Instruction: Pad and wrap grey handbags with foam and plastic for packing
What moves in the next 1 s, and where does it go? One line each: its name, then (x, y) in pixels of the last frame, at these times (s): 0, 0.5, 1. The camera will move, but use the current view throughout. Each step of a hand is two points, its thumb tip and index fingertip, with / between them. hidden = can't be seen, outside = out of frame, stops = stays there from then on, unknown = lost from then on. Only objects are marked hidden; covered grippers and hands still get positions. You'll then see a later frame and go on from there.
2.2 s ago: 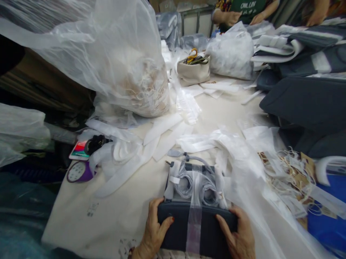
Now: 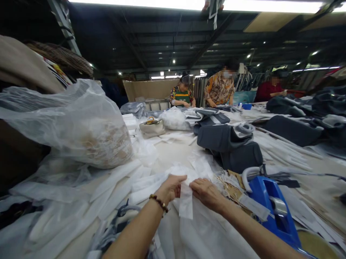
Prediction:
bunch of white foam and plastic sheets: (203, 223) (200, 214) (195, 222)
right hand: (193, 188)/(191, 190) (196, 180)/(192, 178) (202, 203)/(194, 194)

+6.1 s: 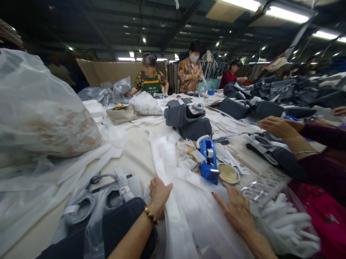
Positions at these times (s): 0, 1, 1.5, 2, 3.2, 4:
dark grey handbag with wrapped handles: (98, 224) (98, 224) (98, 224) (98, 224) (123, 229) (129, 221)
bunch of white foam and plastic sheets: (187, 205) (176, 186) (172, 176) (167, 164) (165, 176) (165, 176)
left hand: (169, 185)/(161, 178) (176, 168)/(170, 168) unknown
right hand: (215, 192)/(222, 184) (188, 204)/(189, 186) (185, 180)/(186, 169) unknown

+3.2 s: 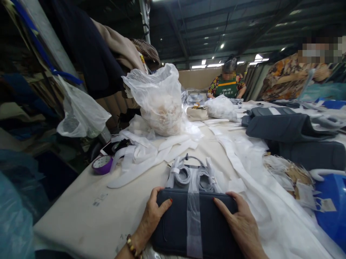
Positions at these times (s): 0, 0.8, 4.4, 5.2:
dark grey handbag with wrapped handles: (194, 212) (195, 209) (171, 205) (185, 204)
white foam strip: (135, 171) (135, 168) (263, 217) (263, 194)
left hand: (170, 198)/(164, 190) (147, 172)/(144, 170) (204, 226)/(212, 224) (219, 217)/(231, 218)
right hand: (220, 200)/(227, 194) (229, 212)/(221, 201) (278, 225)/(264, 211) (301, 225)/(300, 237)

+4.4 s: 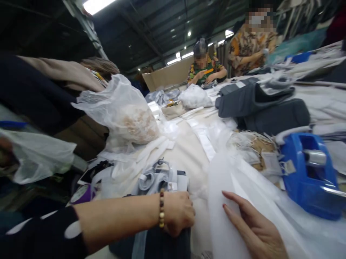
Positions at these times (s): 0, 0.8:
dark grey handbag with wrapped handles: (154, 216) (166, 212)
white foam strip: (223, 205) (211, 184)
left hand: (172, 232)/(178, 228) (169, 223)/(178, 220)
right hand: (228, 212)/(224, 198) (230, 211)/(234, 222)

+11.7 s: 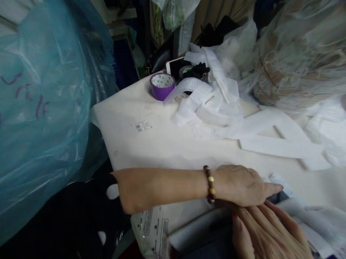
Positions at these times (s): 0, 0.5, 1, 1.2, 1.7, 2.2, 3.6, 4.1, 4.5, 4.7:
dark grey handbag with wrapped handles: (265, 241) (256, 236) (261, 241) (262, 243) outside outside outside outside outside outside
white foam strip: (208, 224) (223, 211) (223, 212) (222, 212) (245, 200) hidden hidden hidden hidden hidden
left hand: (264, 194)/(261, 200) (193, 243)/(181, 248) (193, 237)/(198, 244) (194, 238)/(200, 242) (215, 230)/(208, 236) (226, 238)/(216, 200) outside outside unknown

